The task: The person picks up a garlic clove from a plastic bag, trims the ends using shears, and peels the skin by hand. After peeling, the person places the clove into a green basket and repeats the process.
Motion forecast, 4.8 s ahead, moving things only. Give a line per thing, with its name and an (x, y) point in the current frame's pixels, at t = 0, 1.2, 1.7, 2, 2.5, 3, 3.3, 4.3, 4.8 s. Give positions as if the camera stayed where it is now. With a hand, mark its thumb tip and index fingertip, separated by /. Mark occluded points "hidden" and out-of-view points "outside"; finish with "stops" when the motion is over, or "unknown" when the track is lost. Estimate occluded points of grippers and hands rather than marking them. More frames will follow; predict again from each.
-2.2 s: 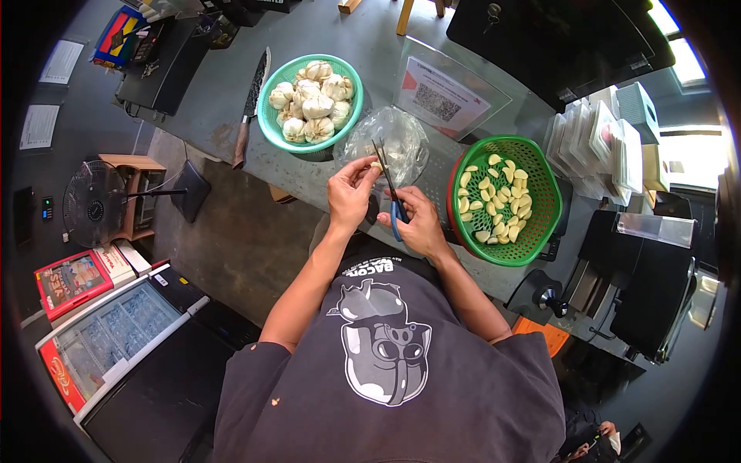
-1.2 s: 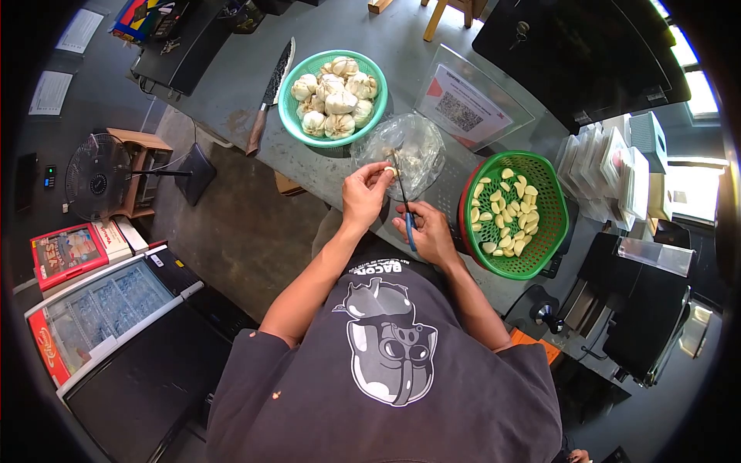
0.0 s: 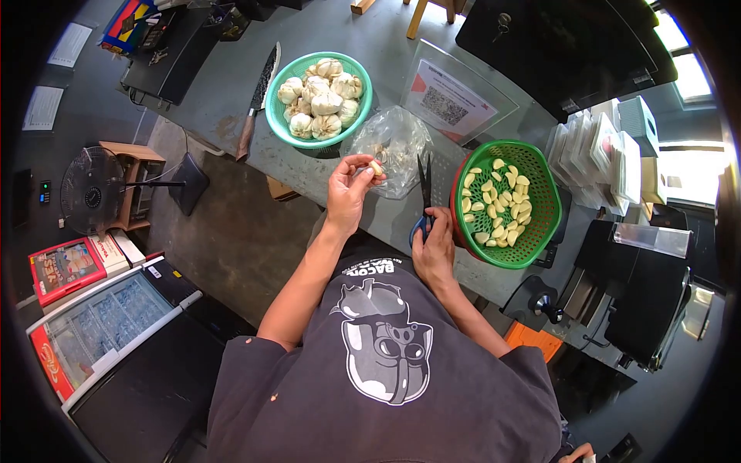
garlic clove: (376, 169) (395, 198) (398, 200) (378, 168) (381, 169) (384, 170) (376, 167) (374, 163) (381, 166)
left hand: (370, 169)/(371, 158) (392, 195)/(389, 171) (395, 196)/(391, 172) (373, 169)/(373, 156) (378, 170)/(378, 158) (383, 174)/(382, 161) (376, 171)/(376, 159) (371, 168)/(372, 158) (378, 173)/(377, 161)
right hand: (417, 231)/(429, 208) (406, 180)/(409, 164) (407, 172)/(406, 158) (391, 180)/(392, 169) (389, 174)/(389, 171) (391, 173)/(394, 173) (399, 168)/(401, 168) (395, 162)/(391, 157) (383, 169)/(384, 162)

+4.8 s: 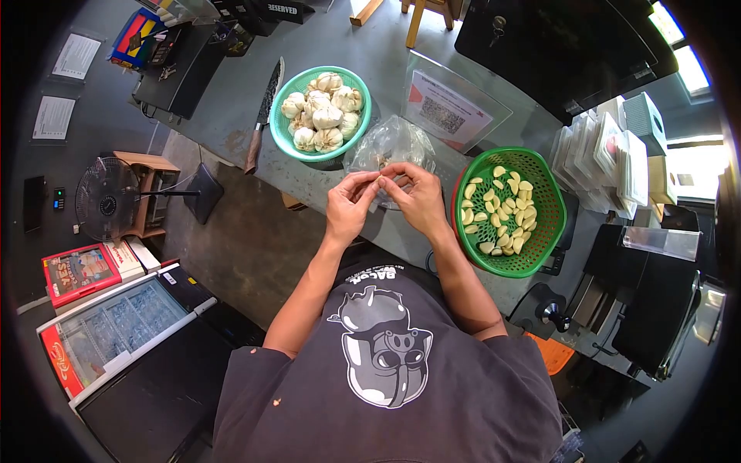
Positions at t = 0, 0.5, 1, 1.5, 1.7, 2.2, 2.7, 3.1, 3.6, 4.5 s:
left hand: (378, 185)/(377, 173) (378, 184)/(378, 173) (379, 186)/(379, 177) (379, 187)/(380, 176) (376, 185)/(379, 173) (380, 187)/(381, 173) (382, 187)/(381, 174) (379, 188)/(379, 177) (367, 181)/(365, 170) (364, 177)/(369, 166)
right hand: (382, 180)/(383, 173) (387, 176)/(384, 174) (389, 183)/(392, 183) (386, 183)/(393, 189) (387, 180)/(387, 186) (384, 180)/(385, 180) (382, 181)/(385, 183) (386, 179)/(387, 183) (390, 177)/(394, 178) (397, 174)/(400, 170)

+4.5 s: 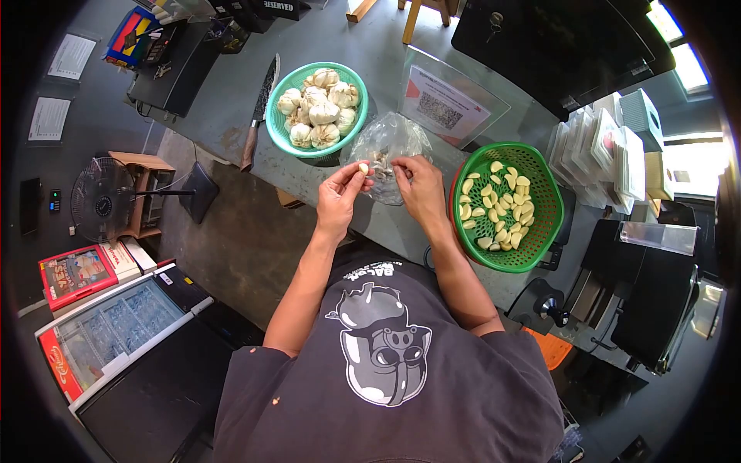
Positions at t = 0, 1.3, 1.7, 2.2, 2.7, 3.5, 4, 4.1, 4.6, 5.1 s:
garlic clove: (364, 168) (374, 174) (381, 178) (381, 178) (383, 177) (379, 176) (371, 172) (372, 173) stops
left hand: (361, 172)/(366, 161) (367, 174)/(374, 169) (374, 178)/(380, 171) (374, 180)/(380, 173) (376, 178)/(383, 172) (379, 182)/(377, 170) (373, 177)/(373, 165) (372, 179)/(373, 167) (377, 182)/(377, 172) (375, 180)/(379, 169)
right hand: (395, 169)/(397, 165) (384, 173)/(383, 174) (387, 173)/(384, 177) (384, 177)/(382, 179) (387, 177)/(388, 179) (386, 173)/(387, 174) (390, 173)/(388, 170) (387, 174)/(385, 169) (384, 180)/(385, 177) (391, 171)/(390, 174)

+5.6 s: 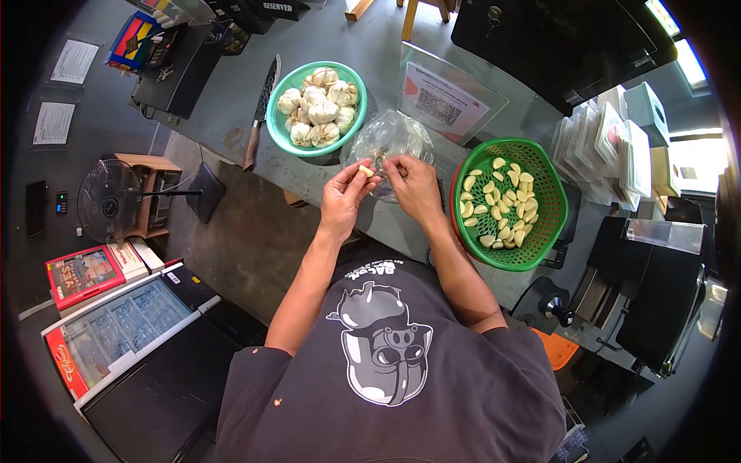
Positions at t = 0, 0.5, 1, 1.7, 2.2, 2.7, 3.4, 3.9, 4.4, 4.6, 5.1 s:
garlic clove: (366, 171) (361, 170) (366, 170) (374, 171) (364, 169) (429, 179) (516, 193) hidden hidden hidden hidden
left hand: (362, 173)/(369, 161) (357, 170)/(363, 157) (366, 175)/(365, 161) (372, 175)/(374, 161) (364, 174)/(365, 161) (433, 185)/(429, 166) (503, 197)/(511, 191) (365, 189)/(380, 155) (357, 181)/(355, 157) (315, 148)/(316, 138) (294, 122)/(291, 105)
right hand: (387, 167)/(389, 165) (391, 167)/(389, 162) (380, 168)/(377, 160) (381, 173)/(387, 170) (395, 165)/(392, 165) (378, 176)/(384, 168) (380, 169)/(390, 165) (388, 169)/(386, 165) (374, 216)/(358, 202) (388, 210)/(376, 205) (400, 193)/(389, 190)

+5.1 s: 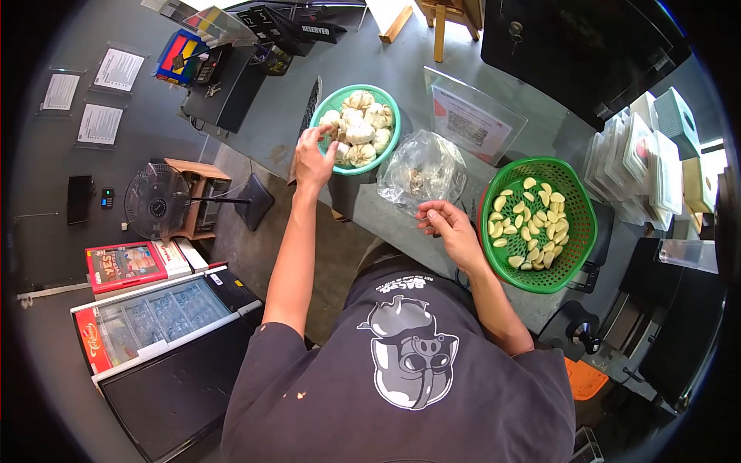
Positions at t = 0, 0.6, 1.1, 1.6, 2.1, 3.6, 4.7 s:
left hand: (333, 142)/(330, 126) (352, 141)/(360, 120) (349, 146)/(342, 130) (398, 198)/(401, 184) (407, 180)/(413, 173) (411, 181)/(412, 173) (409, 176)/(409, 167)
right hand: (429, 212)/(419, 209) (432, 210)/(423, 207) (429, 214)/(423, 210) (435, 211)/(441, 189) (432, 221)/(432, 213) (433, 240)/(430, 236) (443, 247)/(439, 244)

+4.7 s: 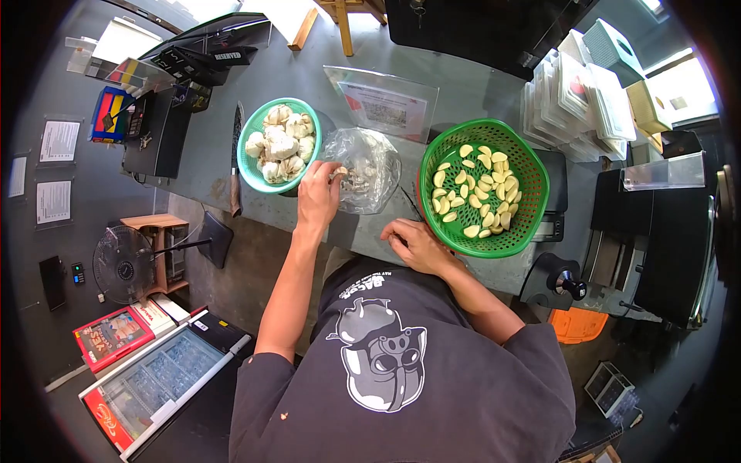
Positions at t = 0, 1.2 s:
right hand: (392, 238)/(388, 235) (382, 232)/(376, 226)

